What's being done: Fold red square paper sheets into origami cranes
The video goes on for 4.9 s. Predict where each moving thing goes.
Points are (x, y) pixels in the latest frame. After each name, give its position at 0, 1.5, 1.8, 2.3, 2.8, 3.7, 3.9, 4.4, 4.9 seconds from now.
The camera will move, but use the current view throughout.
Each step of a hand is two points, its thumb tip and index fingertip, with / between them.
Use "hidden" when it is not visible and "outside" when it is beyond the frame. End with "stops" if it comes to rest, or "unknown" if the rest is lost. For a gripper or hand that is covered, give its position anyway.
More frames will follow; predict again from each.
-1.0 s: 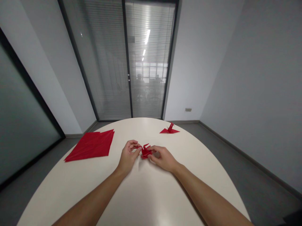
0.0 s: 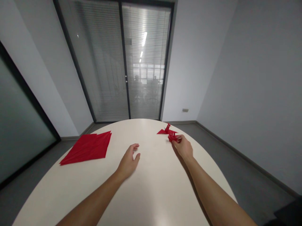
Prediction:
stack of red paper sheets: (89, 148) (89, 148) (89, 148) (89, 148) (89, 148) (85, 146) (84, 147) (116, 132) (134, 142)
left hand: (139, 154)/(139, 146) (140, 155)/(140, 147) (140, 155)/(140, 147) (140, 155)/(140, 147) (140, 155)/(140, 147) (106, 147)/(102, 142) (102, 147)/(102, 145) (119, 146)/(123, 135) (133, 155)/(138, 149)
right hand: (173, 141)/(176, 139) (172, 141)/(172, 141) (169, 141)/(169, 135) (169, 143)/(170, 135) (168, 143)/(170, 135) (164, 144)/(163, 142) (163, 145)/(163, 143) (164, 144)/(163, 143) (158, 147)/(156, 142)

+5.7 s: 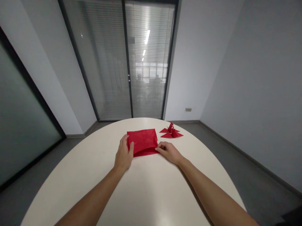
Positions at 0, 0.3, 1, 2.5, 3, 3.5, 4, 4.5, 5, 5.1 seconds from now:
stack of red paper sheets: (142, 143) (142, 146) (100, 141) (95, 143) stops
red paper sheet: (143, 139) (149, 128) (142, 151) (152, 164) (149, 164) (150, 163) (149, 162) (148, 162) (146, 160) (146, 159)
left hand: (131, 142)/(129, 135) (139, 149)/(137, 141) (107, 143)/(100, 142) (152, 163)/(152, 151) (142, 153)/(140, 145) (146, 155)/(146, 147) (145, 156)/(147, 148) (145, 155)/(146, 146) (141, 155)/(142, 146) (141, 155)/(143, 146)
right hand: (156, 148)/(158, 150) (163, 138)/(162, 140) (156, 162)/(153, 161) (148, 154)/(148, 146) (148, 156)/(149, 145) (148, 159)/(147, 147) (148, 157)/(147, 146) (148, 157)/(147, 146) (145, 154)/(144, 144) (146, 152)/(145, 143)

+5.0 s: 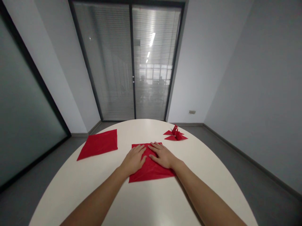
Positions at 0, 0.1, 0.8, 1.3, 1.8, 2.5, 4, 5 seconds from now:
red paper sheet: (150, 162) (150, 162) (147, 157) (149, 152) (144, 148) (145, 144) (146, 144) (150, 149)
left hand: (145, 157)/(146, 148) (145, 157)/(147, 148) (143, 153)/(143, 145) (150, 165)/(149, 151) (146, 155)/(145, 147) (145, 153)/(145, 147) (136, 143)/(133, 139) (145, 153)/(148, 147)
right hand: (149, 156)/(148, 146) (150, 154)/(149, 145) (149, 153)/(146, 150) (151, 154)/(148, 147) (150, 162)/(147, 151) (150, 157)/(147, 150) (158, 140)/(156, 140) (147, 154)/(147, 144)

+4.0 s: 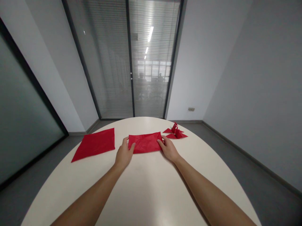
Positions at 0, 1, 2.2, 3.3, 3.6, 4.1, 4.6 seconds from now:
red paper sheet: (145, 143) (149, 149) (148, 146) (149, 146) (148, 146) (148, 146) (146, 139)
left hand: (134, 143)/(131, 138) (144, 153)/(147, 146) (145, 152)/(144, 149) (150, 158)/(149, 152) (146, 154)/(146, 151) (143, 150)/(145, 149) (141, 143)/(142, 144)
right hand: (158, 139)/(156, 139) (146, 154)/(146, 144) (155, 145)/(156, 138) (160, 141)/(156, 135) (159, 147)/(151, 141) (157, 143)/(155, 139) (153, 144)/(153, 141)

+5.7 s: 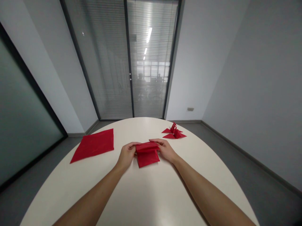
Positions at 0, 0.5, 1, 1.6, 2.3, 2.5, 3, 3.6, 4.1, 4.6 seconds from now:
left hand: (138, 146)/(141, 145) (138, 147)/(143, 147) (143, 146)/(142, 144) (147, 156)/(148, 149) (145, 155)/(146, 150) (145, 156)/(145, 148) (142, 156)/(144, 149) (141, 154)/(143, 152) (139, 150)/(141, 144) (140, 152)/(144, 150)
right hand: (153, 143)/(149, 143) (152, 144)/(149, 143) (150, 146)/(149, 139) (152, 144)/(148, 139) (151, 159)/(144, 146) (152, 160)/(143, 147) (146, 163)/(143, 147) (151, 152)/(146, 150) (153, 147)/(150, 142) (154, 149)/(147, 146)

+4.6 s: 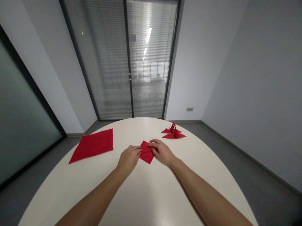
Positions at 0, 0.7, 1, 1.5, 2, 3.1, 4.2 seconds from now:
left hand: (139, 152)/(144, 150) (137, 150)/(141, 149) (136, 147)/(140, 147) (138, 147)/(139, 144) (139, 150)/(141, 142) (139, 152)/(142, 146) (139, 153)/(142, 146)
right hand: (153, 149)/(147, 146) (149, 149)/(147, 146) (148, 149)/(149, 142) (150, 144)/(149, 146) (150, 146)/(149, 148) (147, 160)/(143, 149) (149, 150)/(148, 142)

